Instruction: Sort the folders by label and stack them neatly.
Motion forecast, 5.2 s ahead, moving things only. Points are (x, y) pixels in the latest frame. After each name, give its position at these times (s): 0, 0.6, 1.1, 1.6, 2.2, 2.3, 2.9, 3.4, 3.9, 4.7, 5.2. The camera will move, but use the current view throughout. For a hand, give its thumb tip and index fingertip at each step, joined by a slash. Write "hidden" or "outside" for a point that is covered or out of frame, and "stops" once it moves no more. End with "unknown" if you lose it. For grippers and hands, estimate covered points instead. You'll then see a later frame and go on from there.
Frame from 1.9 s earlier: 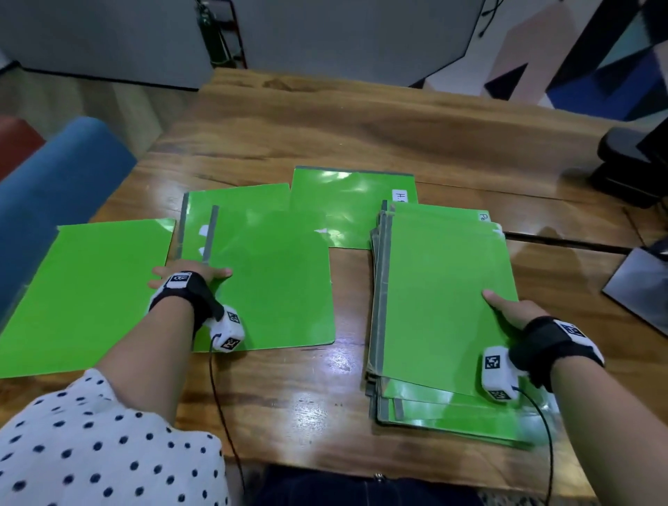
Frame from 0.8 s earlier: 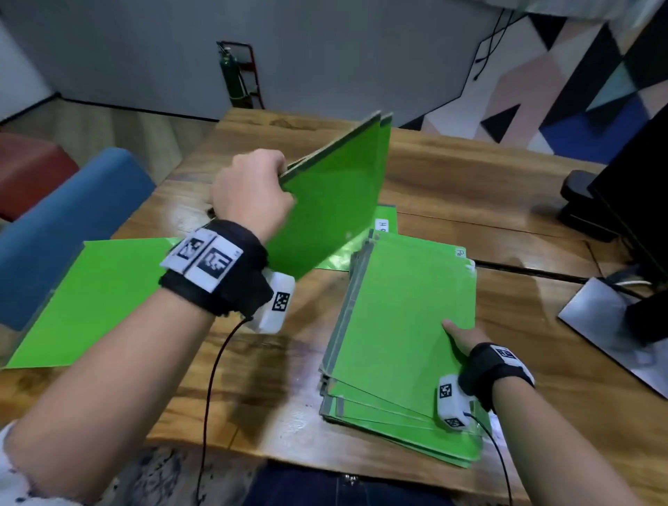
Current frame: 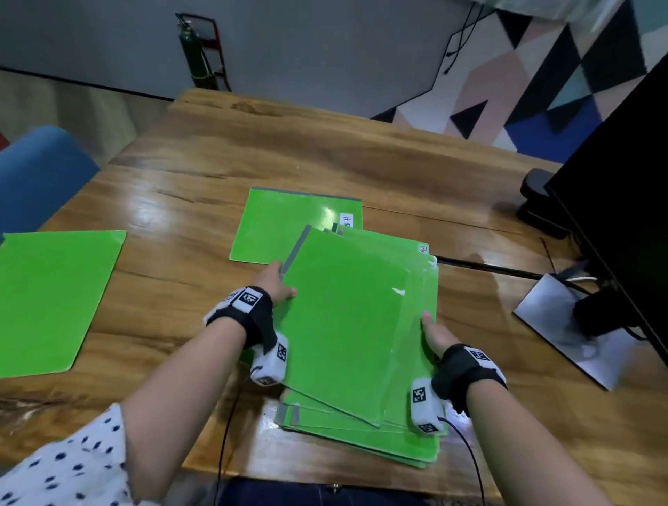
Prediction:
pair of green folders with grey spines: (336, 321) (361, 320) stops
plain green folder with grey spine: (47, 299) (47, 299) (47, 299) (127, 301) (171, 320) (176, 321) (173, 244) (241, 222) (268, 174) (305, 234) (312, 242)
left hand: (299, 292)/(283, 272) (235, 285)/(202, 285) (150, 324)/(85, 323) (173, 322)/(155, 317) (157, 333)/(86, 336) (168, 358)/(117, 336) (134, 249)/(117, 223) (224, 206)/(236, 172) (255, 140)/(266, 119) (281, 205)/(286, 180) (286, 220)/(286, 205)
right hand: (427, 312)/(429, 331) (402, 311)/(426, 329) (392, 309)/(418, 332) (387, 306)/(411, 330) (388, 308)/(413, 329) (387, 308)/(412, 329) (397, 313)/(416, 332) (406, 307)/(431, 324) (406, 305)/(425, 321) (404, 300)/(418, 319) (400, 299)/(420, 320)

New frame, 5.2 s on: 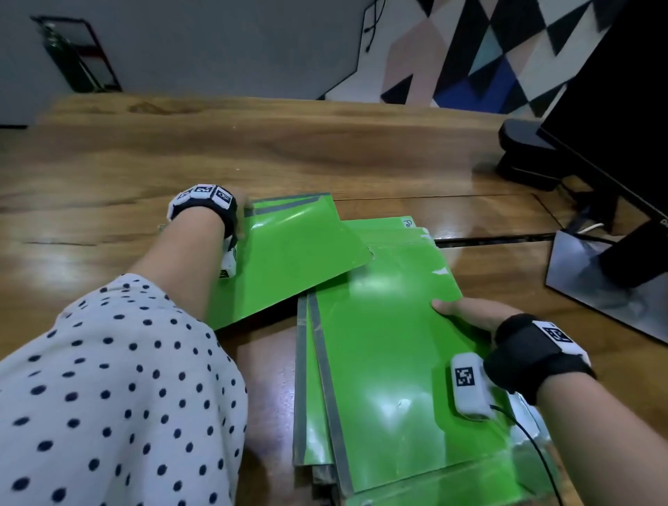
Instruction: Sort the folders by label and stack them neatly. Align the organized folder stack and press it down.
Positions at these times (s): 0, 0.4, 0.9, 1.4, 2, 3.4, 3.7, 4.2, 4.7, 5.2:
plain green folder with grey spine: (280, 259) (279, 262) (275, 257) (267, 202) (354, 308) (409, 360) (395, 316) (407, 251) (416, 249) (419, 247)
green folder with white label: (292, 201) (282, 204) (258, 181) (124, 306) hidden hidden hidden hidden hidden hidden
thick stack of green folders: (397, 370) (397, 370) (397, 370) (397, 370) (397, 370) (398, 343) (379, 285) (401, 197) (413, 185) (416, 187)
left hand: (238, 240)/(233, 220) (236, 245)/(234, 229) (238, 225)/(234, 197) (206, 94)/(211, 85) (289, 286)/(281, 273) (361, 310)/(288, 330) (349, 274)/(302, 293) (377, 230)/(293, 204) (302, 125)/(293, 111) (313, 74)/(286, 105)
right hand: (420, 306)/(444, 324) (427, 318)/(446, 319) (424, 305)/(447, 320) (434, 307)/(458, 320) (454, 289)/(453, 313) (448, 281)/(457, 320) (441, 241)/(461, 256) (475, 205)/(484, 191) (563, 102)/(501, 134) (589, 94)/(497, 126)

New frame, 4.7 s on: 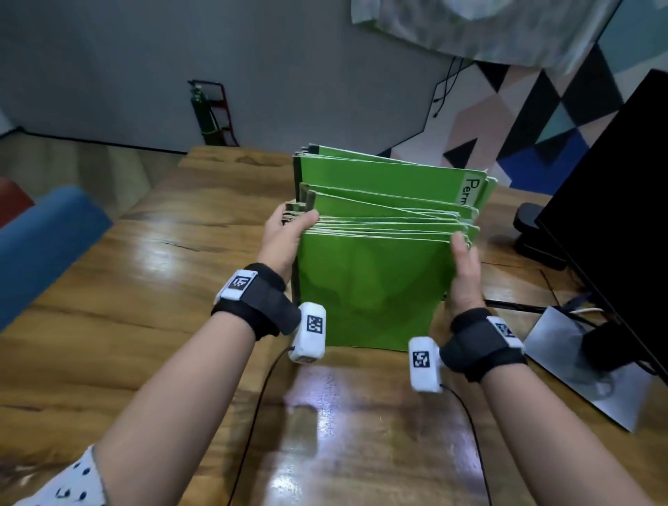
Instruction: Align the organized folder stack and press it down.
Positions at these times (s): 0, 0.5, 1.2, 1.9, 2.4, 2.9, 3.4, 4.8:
left hand: (318, 217)/(315, 210) (326, 196)/(315, 203) (320, 201)/(325, 204) (301, 216)/(316, 191) (319, 172)/(329, 174) (313, 151)/(339, 165) (307, 214)/(317, 211) (321, 318)/(312, 291)
right hand: (451, 229)/(451, 231) (496, 220)/(450, 225) (435, 225)/(445, 209) (442, 164)/(442, 138) (499, 190)/(457, 194) (475, 172)/(468, 180) (450, 233)/(438, 234) (399, 317)/(424, 313)

